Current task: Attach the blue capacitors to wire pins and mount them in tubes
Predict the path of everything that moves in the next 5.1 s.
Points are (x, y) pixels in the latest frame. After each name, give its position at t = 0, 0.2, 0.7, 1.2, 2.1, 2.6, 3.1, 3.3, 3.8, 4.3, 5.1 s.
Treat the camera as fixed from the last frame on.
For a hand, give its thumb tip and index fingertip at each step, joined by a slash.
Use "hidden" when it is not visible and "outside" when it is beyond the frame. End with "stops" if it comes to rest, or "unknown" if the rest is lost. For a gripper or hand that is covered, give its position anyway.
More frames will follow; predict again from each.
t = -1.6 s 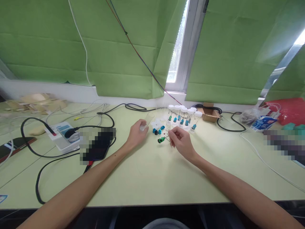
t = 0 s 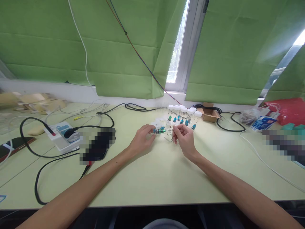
green capacitor with wire pin: (162, 131) (162, 131) (161, 131) (158, 132) (156, 132) (154, 132) (153, 133) (152, 134) (151, 135) (151, 135) (150, 130)
right hand: (174, 126)/(176, 132) (174, 127)/(175, 132) (174, 126)/(175, 131) (173, 126)/(175, 133) (169, 130)/(172, 137) (167, 132)/(170, 139) (166, 134)/(169, 140) (165, 135)/(170, 141) (164, 138)/(172, 144) (165, 139)/(173, 144) (170, 129)/(170, 136)

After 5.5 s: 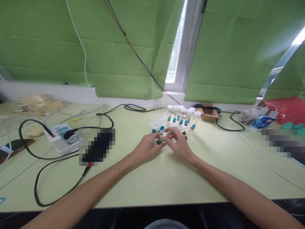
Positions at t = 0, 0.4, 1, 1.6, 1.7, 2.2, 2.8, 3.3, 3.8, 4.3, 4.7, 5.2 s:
green capacitor with wire pin: (160, 141) (167, 140) (165, 141) (165, 140) (164, 140) (164, 139) (162, 141) (163, 142) (165, 144) stops
left hand: (165, 142)/(165, 137) (156, 135)/(158, 129) (149, 133)/(154, 125) (149, 132)/(151, 132) (148, 132)/(150, 131) (149, 121)/(152, 129) (147, 121)/(149, 131) (148, 123)/(150, 132) (151, 127)/(151, 135) (154, 129)/(151, 136) stops
right hand: (164, 137)/(164, 134) (168, 132)/(168, 131) (164, 136)/(165, 134) (161, 144)/(161, 139) (161, 144)/(161, 139) (161, 144)/(162, 141) (160, 145)/(161, 143) (162, 146)/(162, 144) (164, 148)/(162, 144) stops

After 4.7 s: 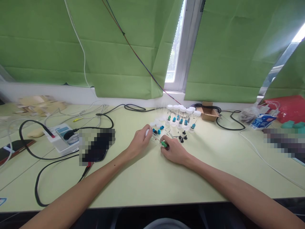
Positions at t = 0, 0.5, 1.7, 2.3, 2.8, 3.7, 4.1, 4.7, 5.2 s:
left hand: (152, 129)/(149, 136) (151, 129)/(150, 136) (150, 131)/(148, 137) (152, 130)/(150, 137) (159, 133)/(154, 137) (156, 131)/(153, 137) (154, 130)/(150, 138) (152, 130)/(149, 137) (148, 127)/(148, 135)

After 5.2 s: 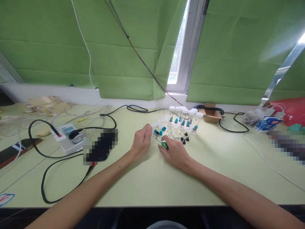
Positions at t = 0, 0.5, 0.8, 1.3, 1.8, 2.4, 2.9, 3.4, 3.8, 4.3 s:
left hand: (150, 128)/(151, 135) (148, 125)/(153, 132) (152, 127)/(154, 134) (149, 129)/(152, 136) (147, 129)/(150, 136) (147, 130)/(150, 135) (148, 124)/(152, 133) (154, 125)/(156, 128) (153, 128)/(153, 137) (151, 127)/(153, 137)
right hand: (162, 146)/(162, 143) (161, 144)/(161, 136) (164, 144)/(162, 136) (163, 146)/(160, 139) (162, 145)/(159, 139) (163, 143)/(160, 137) (163, 143)/(161, 137) (159, 144)/(160, 136) (163, 148)/(161, 145) (165, 156)/(163, 152)

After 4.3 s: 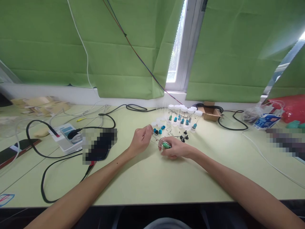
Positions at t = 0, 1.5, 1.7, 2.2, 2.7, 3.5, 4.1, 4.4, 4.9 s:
green capacitor with wire pin: (166, 145) (158, 144) (158, 144) hidden hidden (159, 141) (160, 144) (160, 145) hidden
white tube cap: hidden (150, 135) (150, 135) (151, 136) (152, 136) (155, 139) (158, 142) stops
bent metal pin: (172, 134) (172, 134) (172, 134) (166, 139) (167, 130) (155, 139) (159, 138) hidden (170, 137)
left hand: (150, 127)/(152, 137) (160, 133)/(156, 135) (160, 133)/(155, 135) (160, 135)/(157, 136) (161, 134)/(157, 135) (163, 139)/(160, 138) (165, 141)/(163, 140) stops
right hand: (164, 155)/(162, 151) (171, 132)/(171, 132) (171, 134)/(173, 133) (169, 138)/(170, 140) (171, 130)/(170, 134) (165, 141)/(162, 141) (165, 140)/(161, 138) (164, 140)/(161, 137) (162, 141)/(160, 138)

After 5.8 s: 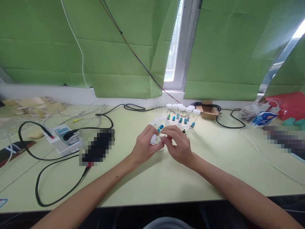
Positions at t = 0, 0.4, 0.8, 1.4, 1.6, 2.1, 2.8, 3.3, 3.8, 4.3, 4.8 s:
green capacitor with wire pin: hidden (159, 142) (161, 144) (162, 146) (162, 146) (162, 147) (162, 146) (163, 144) (148, 118) (148, 115) hidden
clear plastic tube: (157, 141) (156, 140) (157, 140) (157, 141) (157, 141) (157, 142) (157, 142) (158, 140) (147, 116) (148, 113) (149, 114)
white tube cap: (153, 139) (145, 132) (147, 132) (146, 133) (145, 133) (146, 134) (147, 135) (149, 134) (141, 106) (147, 105) (147, 105)
left hand: (160, 138)/(158, 138) (153, 129)/(151, 133) (152, 130)/(151, 134) (151, 130)/(148, 137) (150, 131)/(148, 137) (149, 132)/(147, 138) (150, 133)/(148, 139) (158, 134)/(154, 136) (148, 108)/(146, 105) (151, 107)/(148, 101) (153, 108)/(148, 100)
right hand: (164, 137)/(161, 134) (157, 143)/(157, 131) (155, 144)/(154, 139) (154, 146)/(155, 141) (154, 146)/(155, 141) (154, 146)/(156, 142) (155, 147)/(156, 143) (155, 145)/(158, 144) (172, 108)/(172, 104) (172, 111)/(170, 104) (165, 107)/(170, 103)

